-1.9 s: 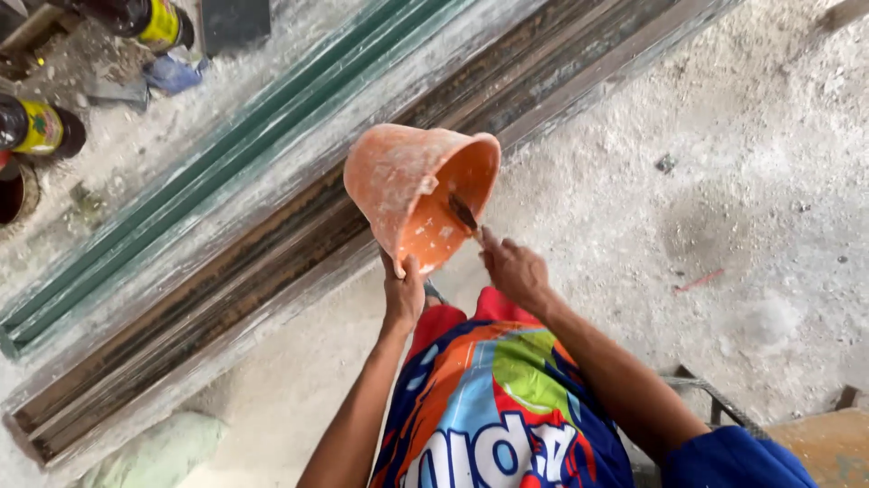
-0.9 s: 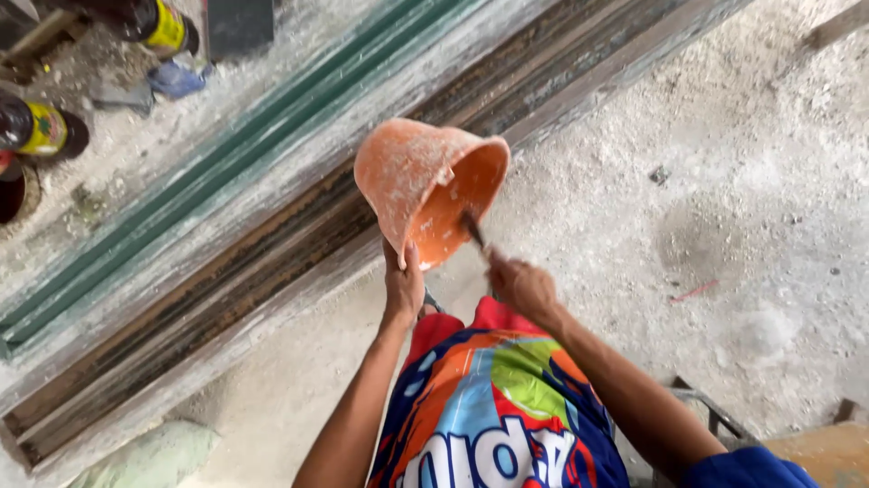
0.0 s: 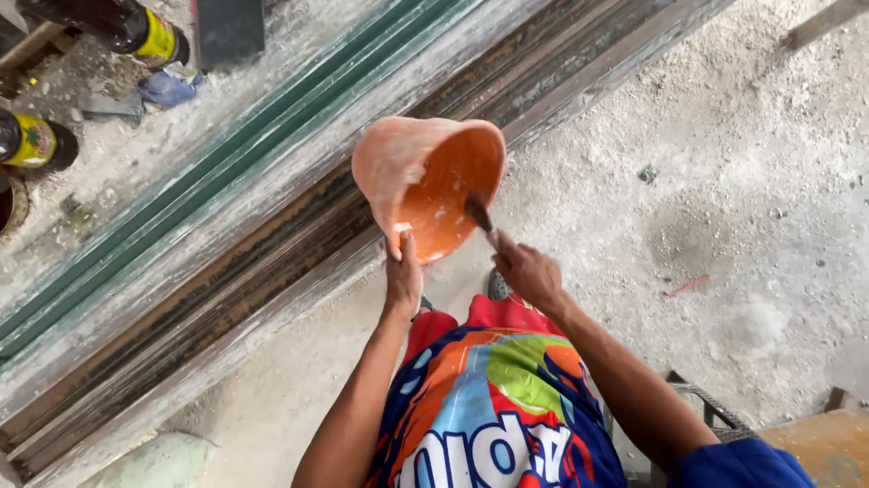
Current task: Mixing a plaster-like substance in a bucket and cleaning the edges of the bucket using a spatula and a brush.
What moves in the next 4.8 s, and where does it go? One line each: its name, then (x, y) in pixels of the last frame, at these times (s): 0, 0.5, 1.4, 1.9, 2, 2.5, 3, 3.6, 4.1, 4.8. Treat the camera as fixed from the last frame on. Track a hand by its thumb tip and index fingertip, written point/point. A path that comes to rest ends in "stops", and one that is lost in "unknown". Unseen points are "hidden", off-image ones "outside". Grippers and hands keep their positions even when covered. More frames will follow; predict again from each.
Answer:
orange plastic bucket: (429, 184) (423, 164) (271, 319) outside outside outside outside outside (72, 438) (72, 453)
wooden-handled metal spatula: (487, 228) (466, 264) (507, 263) (406, 359) (380, 379) (236, 442) (147, 418) (184, 390) (96, 479) (142, 469)
left hand: (404, 236)/(415, 229) (416, 232)/(431, 226) (324, 368)/(335, 343) outside outside outside outside outside (92, 481)/(85, 468) outside/(69, 483)
right hand: (485, 271)/(485, 253) (489, 292)/(490, 261) (510, 284)/(516, 295) (414, 377)/(426, 371) (397, 396)/(408, 390) (248, 461)/(269, 445) (156, 412)/(154, 401) (188, 405)/(198, 398) outside/(109, 484) (147, 474)/(155, 476)

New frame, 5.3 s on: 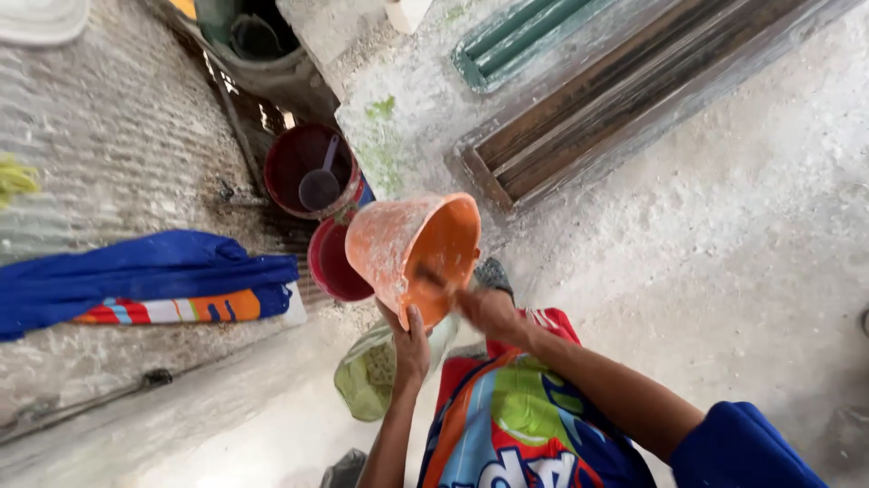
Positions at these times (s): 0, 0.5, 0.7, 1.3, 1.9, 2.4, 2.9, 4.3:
orange plastic bucket: (411, 255) (429, 260) (428, 264) (436, 263) (409, 268) (408, 264) (420, 261) (413, 251)
wooden-handled metal spatula: (444, 286) (448, 235) (426, 290) (426, 248) (425, 247) (424, 246) (429, 269) hidden
left hand: (411, 308)/(377, 297) (409, 308)/(367, 277) (409, 317)/(368, 282) (389, 304)/(394, 298) (359, 306)/(337, 300) (370, 306)/(349, 299) (377, 297)/(357, 289) (353, 270)/(342, 258)
right hand: (463, 288)/(461, 274) (459, 255)/(457, 230) (454, 280)/(455, 272) (437, 260)/(441, 246) (472, 277)/(474, 279) (449, 258)/(453, 259) (448, 256)/(445, 256) (435, 257)/(428, 257)

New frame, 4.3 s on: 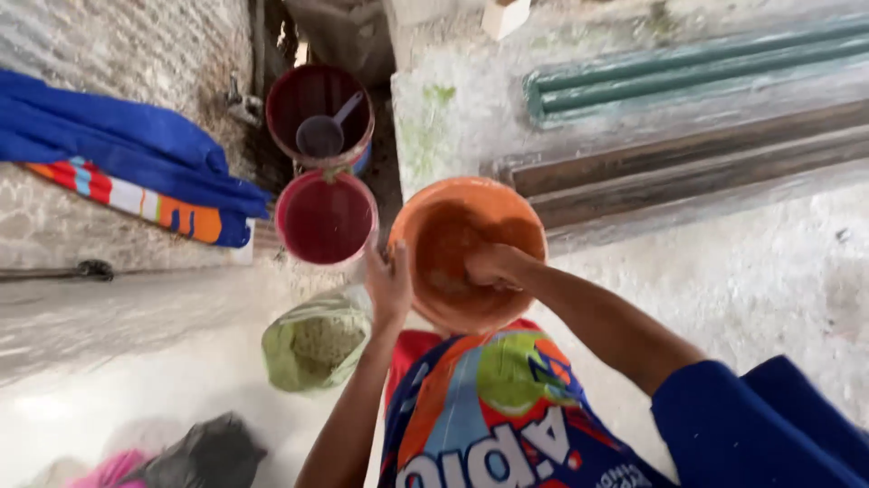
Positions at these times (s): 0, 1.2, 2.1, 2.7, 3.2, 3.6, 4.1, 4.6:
orange plastic bucket: (467, 253) (464, 243) (453, 244) (462, 261) (467, 265) (467, 271) (469, 276) (477, 270)
wooden-handled metal spatula: hidden (455, 269) (442, 257) (434, 250) (467, 259) (450, 281) (441, 290) (470, 275)
left hand: (404, 248)/(388, 231) (403, 254)/(392, 249) (390, 249)/(375, 228) (404, 279)/(378, 267) (413, 294)/(401, 287) (417, 298)/(397, 282) (416, 294)/(403, 279) (417, 260)/(405, 242)
right hand: (452, 263)/(443, 260) (450, 290)/(443, 284) (446, 279)/(440, 272) (453, 266)/(447, 263) (463, 254)/(458, 251) (455, 275)/(457, 279) (438, 274)/(444, 266) (471, 291)/(463, 279)

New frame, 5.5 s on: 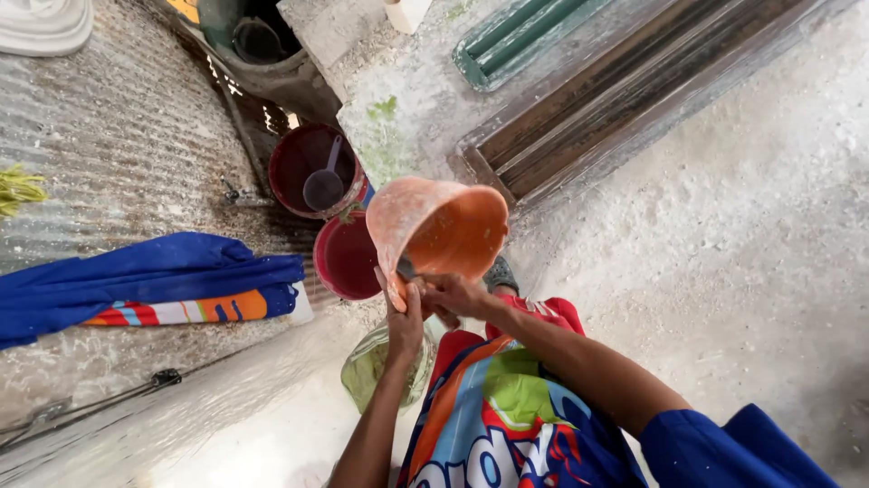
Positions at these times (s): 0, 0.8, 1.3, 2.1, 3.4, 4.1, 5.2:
orange plastic bucket: (432, 233) (429, 244) (429, 252) (416, 239) (422, 236) stops
wooden-handled metal spatula: (420, 283) (436, 262) (436, 249) (438, 216) (443, 258) (452, 260) (436, 287)
left hand: (411, 288)/(379, 272) (406, 290)/(372, 270) (398, 284)/(361, 263) (384, 254)/(372, 206) (397, 287)/(362, 248) (400, 282)/(355, 250) (427, 286)/(369, 271)
right hand: (424, 292)/(415, 281) (430, 281)/(432, 273) (435, 276)/(438, 269) (452, 235)/(442, 215) (452, 255)/(449, 240) (477, 254)/(465, 231) (449, 308)/(444, 302)

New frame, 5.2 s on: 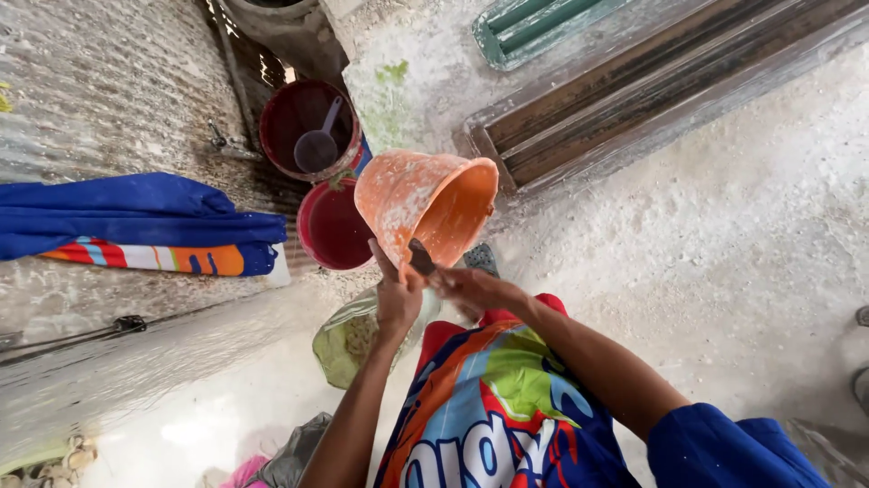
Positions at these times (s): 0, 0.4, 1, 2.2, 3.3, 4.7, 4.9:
orange plastic bucket: (422, 210) (423, 217) (432, 220) (404, 206) (393, 218) (295, 368) (351, 329)
wooden-handled metal spatula: (430, 268) (438, 280) (444, 271) (466, 258) (483, 235) (349, 315) (372, 247)
left hand: (423, 267)/(366, 243) (409, 266)/(373, 222) (436, 283)/(404, 268) (398, 271)/(356, 252) (386, 274)/(342, 255) (312, 422)/(278, 425) (333, 380)/(305, 372)
right hand: (441, 292)/(436, 285) (454, 306)/(445, 297) (462, 288)/(455, 262) (483, 273)/(482, 260) (491, 254)/(499, 262) (387, 312)/(374, 280) (397, 287)/(393, 264)

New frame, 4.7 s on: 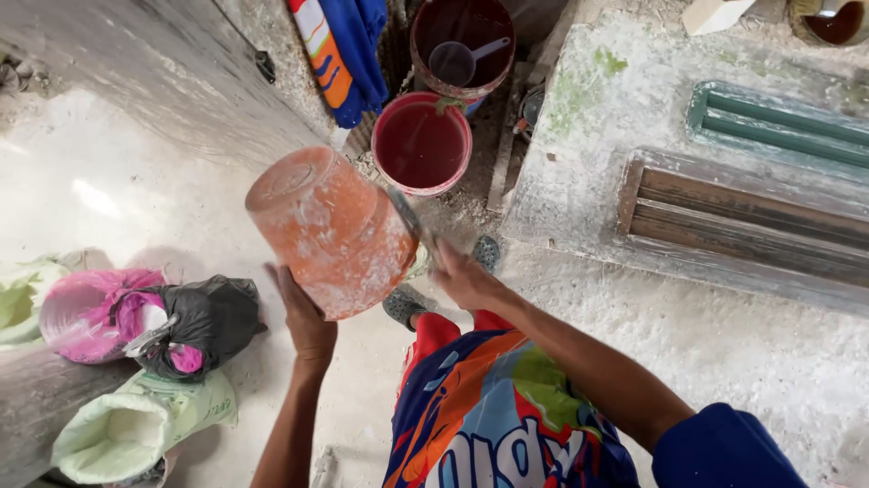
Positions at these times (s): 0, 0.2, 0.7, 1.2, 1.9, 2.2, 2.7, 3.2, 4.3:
orange plastic bucket: (333, 230) (403, 237) (525, 222) (548, 202) (545, 188) (550, 186) (544, 191) stops
wooden-handled metal spatula: (414, 225) (485, 188) (529, 165) (600, 186) (585, 212) (577, 223) (543, 239) (550, 237) (556, 243)
left hand: (309, 288)/(286, 267) (358, 268)/(332, 240) (474, 250)/(476, 249) (486, 207)/(481, 155) (591, 179)/(605, 174) (600, 184)/(610, 177) (600, 185)/(609, 179) (596, 184)/(604, 176) (593, 179)/(599, 170)
right hand: (450, 250)/(458, 214) (481, 237)/(484, 215) (526, 201)/(533, 200) (569, 216)/(573, 219) (581, 237)/(591, 231) (571, 259)/(560, 244) (544, 268)/(543, 267) (547, 270)/(544, 269) (555, 276)/(560, 275)

